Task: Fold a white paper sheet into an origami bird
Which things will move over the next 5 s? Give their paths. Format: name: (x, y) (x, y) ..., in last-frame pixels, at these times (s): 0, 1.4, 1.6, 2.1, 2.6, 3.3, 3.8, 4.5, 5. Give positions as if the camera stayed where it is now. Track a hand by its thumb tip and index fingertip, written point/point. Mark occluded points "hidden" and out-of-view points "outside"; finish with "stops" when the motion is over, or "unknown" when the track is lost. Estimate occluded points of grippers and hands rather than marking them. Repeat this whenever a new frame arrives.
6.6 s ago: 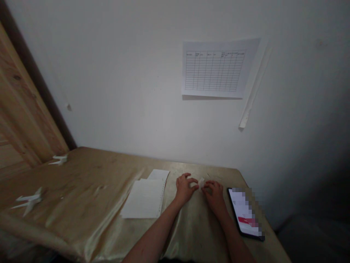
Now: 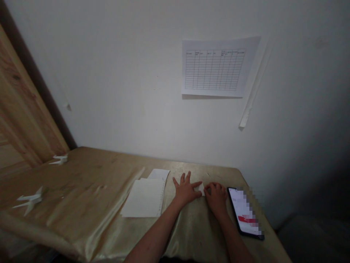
left hand: (202, 195)/(202, 182) (201, 195)/(202, 187) (202, 196)/(202, 185) (202, 194)/(202, 182) (202, 194)/(201, 183) (201, 195)/(199, 188) (202, 197)/(201, 190) stops

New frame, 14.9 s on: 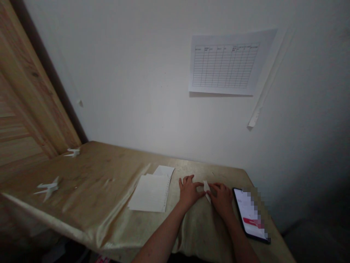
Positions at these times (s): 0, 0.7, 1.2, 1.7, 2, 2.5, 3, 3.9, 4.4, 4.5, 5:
small folded white origami paper: (207, 189) (208, 190) (208, 191) (208, 190) (208, 191) (213, 183) (206, 190) (205, 191) stops
left hand: (206, 193)/(203, 185) (207, 195)/(203, 184) (207, 192)/(204, 185) (207, 193)/(204, 185) (207, 192)/(205, 189) (204, 187)/(204, 181) (202, 185)/(199, 187) (202, 188)/(202, 187) (206, 194)/(203, 185) (206, 194)/(203, 185) (204, 192)/(204, 187)
right hand: (210, 191)/(209, 185) (211, 193)/(210, 188) (211, 193)/(211, 183) (210, 192)/(210, 186) (210, 192)/(210, 189) (216, 187)/(215, 186) (209, 192)/(209, 191) (210, 192)/(210, 193) (210, 192)/(208, 187) stops

